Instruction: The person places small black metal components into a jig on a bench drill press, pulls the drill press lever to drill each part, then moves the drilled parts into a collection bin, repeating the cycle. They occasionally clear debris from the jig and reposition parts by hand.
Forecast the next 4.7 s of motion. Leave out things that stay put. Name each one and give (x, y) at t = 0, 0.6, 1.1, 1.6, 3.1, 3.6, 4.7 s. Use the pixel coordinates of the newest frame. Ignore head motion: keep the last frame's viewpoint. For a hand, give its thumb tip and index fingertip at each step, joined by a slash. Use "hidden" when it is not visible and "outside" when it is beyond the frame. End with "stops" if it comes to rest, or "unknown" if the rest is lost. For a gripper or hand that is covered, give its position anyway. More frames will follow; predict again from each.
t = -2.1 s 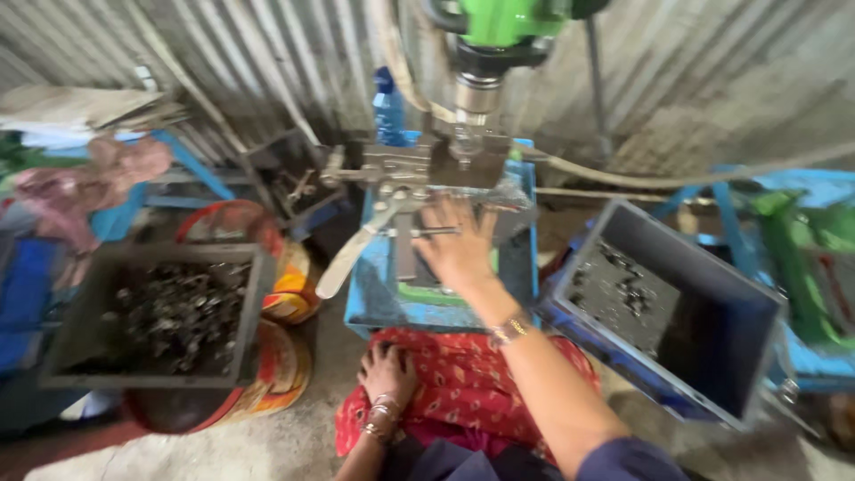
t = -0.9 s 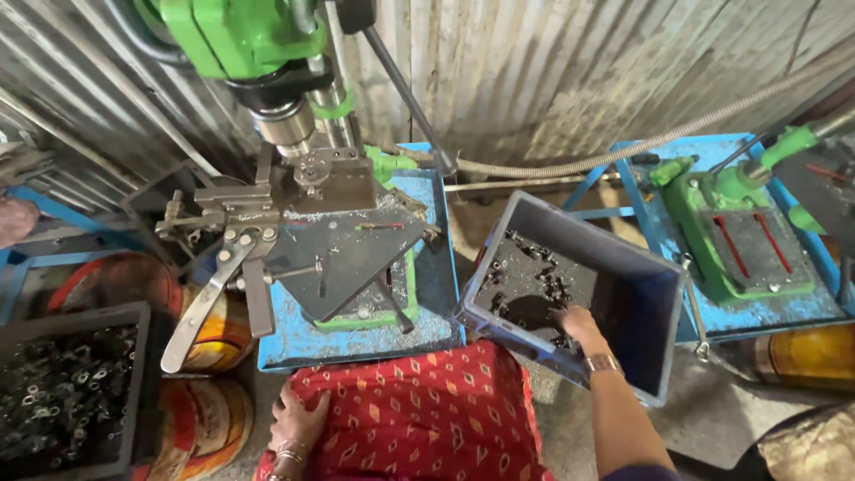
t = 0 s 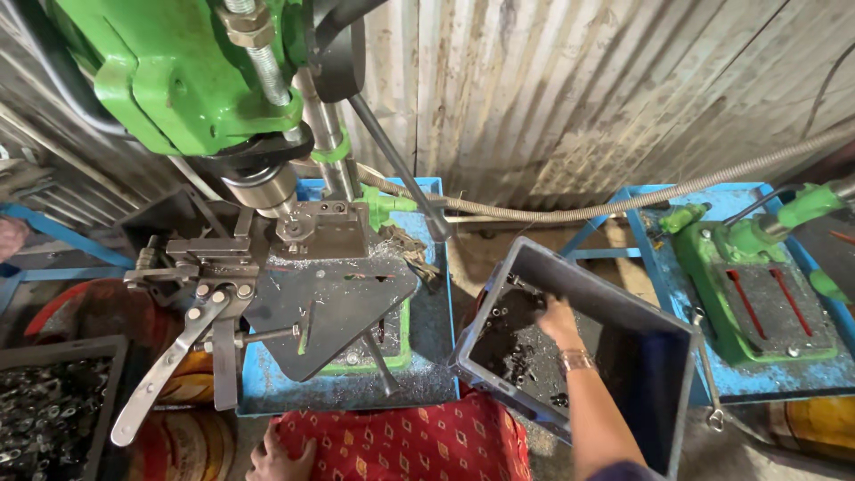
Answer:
handful of small black metal parts: hidden (506, 357) (506, 357) (500, 354) (505, 365) (509, 363) (448, 301)
left hand: (318, 435)/(267, 410) (313, 447)/(265, 425) (315, 447)/(267, 429) (314, 445)/(268, 423) (311, 441)/(264, 420) (317, 439)/(268, 419) (351, 398)/(291, 363)
right hand: (526, 313)/(539, 293) (492, 294)/(510, 269) (480, 324)/(491, 293) (508, 373)/(493, 337) (495, 383)/(507, 351) (500, 375)/(502, 349) (447, 299)/(447, 273)

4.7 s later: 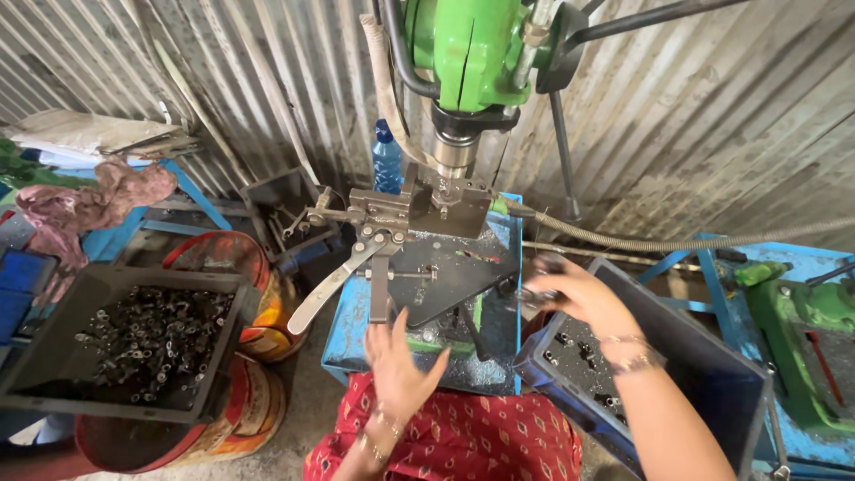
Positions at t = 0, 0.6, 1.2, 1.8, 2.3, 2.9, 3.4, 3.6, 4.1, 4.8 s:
handful of small black metal parts: (542, 282) (444, 269) (444, 269) (444, 269) (444, 269) (444, 269) (444, 269) (444, 269) (444, 269) hidden
handful of small black metal parts: (588, 363) (588, 363) (588, 363) (568, 352) (565, 356) (565, 359) (585, 361) (611, 365) (516, 254) (457, 268)
left hand: (442, 354)/(399, 311) (457, 300)/(402, 247) (443, 298)/(401, 250) (437, 299)/(397, 252) (438, 296)/(399, 251) (442, 293)/(401, 248) (448, 293)/(403, 249) (452, 294)/(404, 248) (464, 300)/(404, 243) (464, 297)/(408, 241)
right hand: (536, 284)/(535, 265) (573, 295)/(567, 282) (574, 412)/(603, 394) (530, 364)/(555, 328) (539, 381)/(548, 346) (545, 382)/(554, 352) (564, 357)/(570, 352) (597, 347)/(604, 345) (505, 262)/(516, 236) (470, 273)/(463, 259)

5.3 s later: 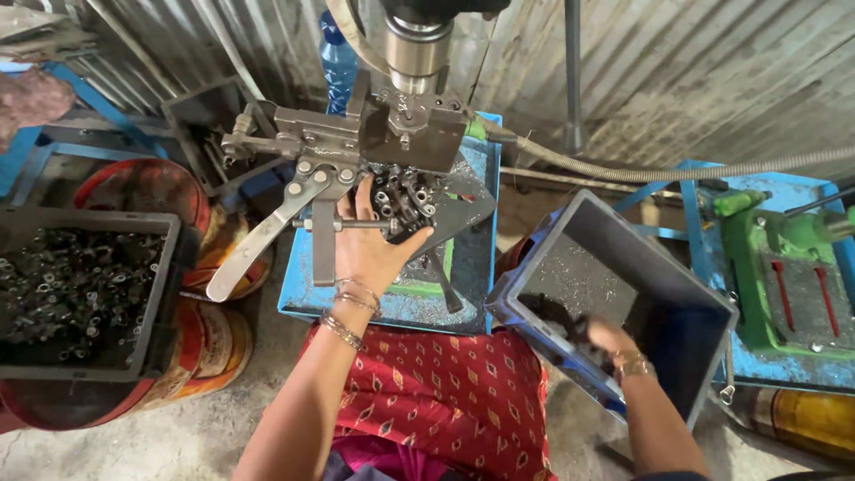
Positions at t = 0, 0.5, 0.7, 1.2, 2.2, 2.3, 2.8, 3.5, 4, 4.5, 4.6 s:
small bunch of black metal parts: hidden (535, 293) (534, 289) (531, 295) (533, 296) (534, 295) (601, 261) (474, 200) (463, 206) (439, 195) (439, 195)
left hand: (428, 234)/(365, 174) (423, 233)/(362, 178) (422, 232)/(362, 177) (426, 230)/(364, 175) (428, 227)/(367, 173) (429, 226)/(366, 171) (435, 225)/(371, 169) (438, 221)/(376, 173) (436, 221)/(380, 174) stops
right hand: (568, 327)/(568, 309) (524, 297)/(539, 285) (516, 302)/(523, 273) (513, 294)/(504, 281) (519, 296)/(512, 291) (519, 298)/(515, 284) (583, 263)/(596, 250) (465, 198)/(471, 188) (451, 212)/(464, 203) (462, 210)/(477, 204) (460, 203)/(472, 197)

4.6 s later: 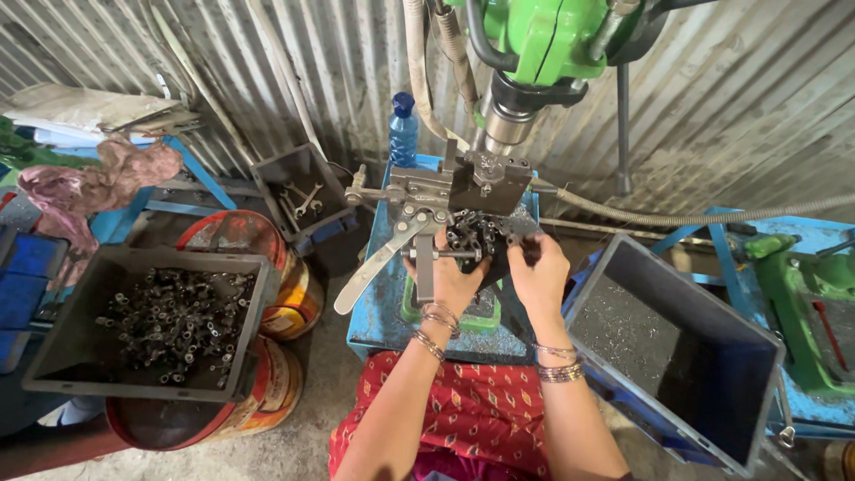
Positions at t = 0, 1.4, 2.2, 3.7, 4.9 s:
silver toggle clamp handle: (369, 270) (369, 270) (369, 270) (369, 270) (356, 192)
small black metal component: (528, 249) (478, 201) (477, 197) (481, 193) hidden
left hand: (491, 262)/(445, 221) (488, 266)/(439, 222) (488, 262)/(445, 221) (424, 290)/(416, 271) (392, 202)/(386, 183)
right hand: (512, 244)/(522, 239) (495, 200)/(487, 205) (490, 196)/(486, 200) (575, 366)/(569, 366) outside

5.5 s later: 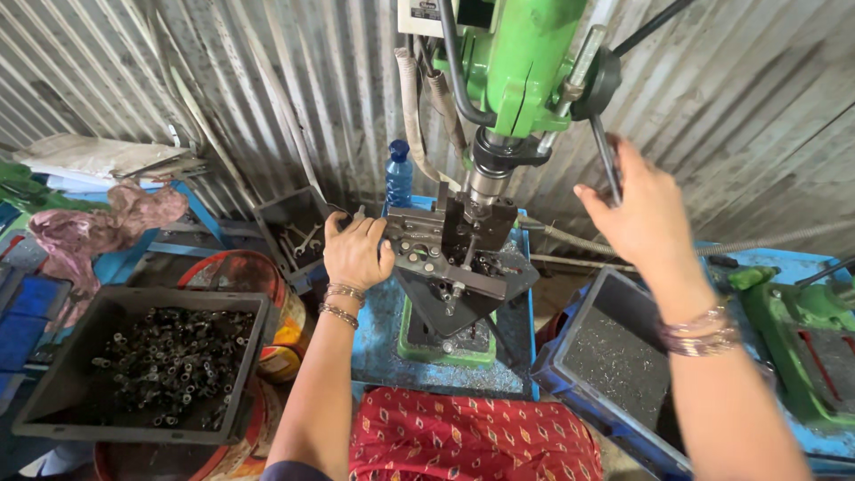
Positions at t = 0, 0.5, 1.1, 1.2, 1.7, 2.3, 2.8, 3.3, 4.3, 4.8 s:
silver toggle clamp handle: (355, 238) (352, 242) (353, 243) (352, 243) (352, 244) (351, 245) (352, 244) (352, 247) (360, 307) (360, 307)
black drill press feed lever: (609, 163) (579, 157) (581, 152) (581, 151) (582, 150) (582, 152) (581, 149) (583, 147) (578, 166) (574, 164)
left hand: (388, 242)/(382, 224) (380, 248)/(377, 227) (379, 245)/(377, 229) (379, 245)/(377, 228) (379, 245)/(377, 230) (377, 247)/(375, 232) (379, 246)/(376, 230) (380, 247)/(377, 231) (410, 260)/(411, 240) (465, 240)/(468, 235)
right hand: (577, 187)/(609, 139) (573, 158)/(582, 141) (578, 156)/(584, 139) (578, 155)/(585, 138) (580, 153)/(584, 134) (579, 154)/(584, 136) (579, 153)/(582, 134) (579, 149)/(584, 130) (578, 191)/(584, 186) (572, 190)/(572, 186)

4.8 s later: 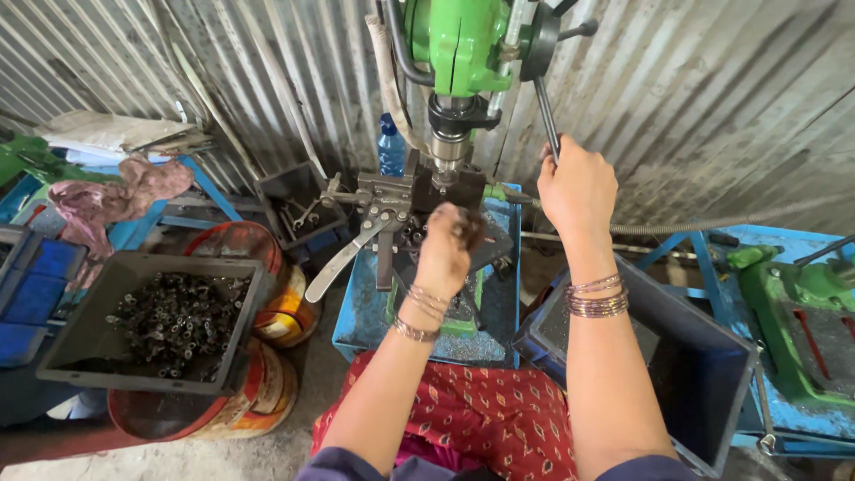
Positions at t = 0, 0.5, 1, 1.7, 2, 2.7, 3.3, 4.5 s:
silver toggle clamp handle: (341, 262) (341, 262) (341, 262) (341, 262) (341, 262) (341, 262) (341, 262) (328, 210)
black drill press feed lever: (550, 131) (550, 129) (552, 130) (555, 130) (558, 130) (558, 132) (556, 138) (574, 123)
small black metal component: hidden hidden hidden hidden (408, 270) (441, 214) (440, 203) hidden
left hand: (449, 211)/(454, 206) (434, 279)/(420, 265) (410, 285)/(416, 256) (403, 289)/(404, 262) (410, 281)/(404, 258) (444, 210)/(444, 202) (467, 250)/(468, 242) (338, 166)/(332, 170)
right hand: (549, 157)/(550, 154) (549, 158)/(549, 155) (550, 159)/(550, 157) (552, 160)/(551, 158) (554, 161)/(552, 159) (556, 162)/(553, 160) (553, 164)/(550, 161) (573, 132)/(577, 118)

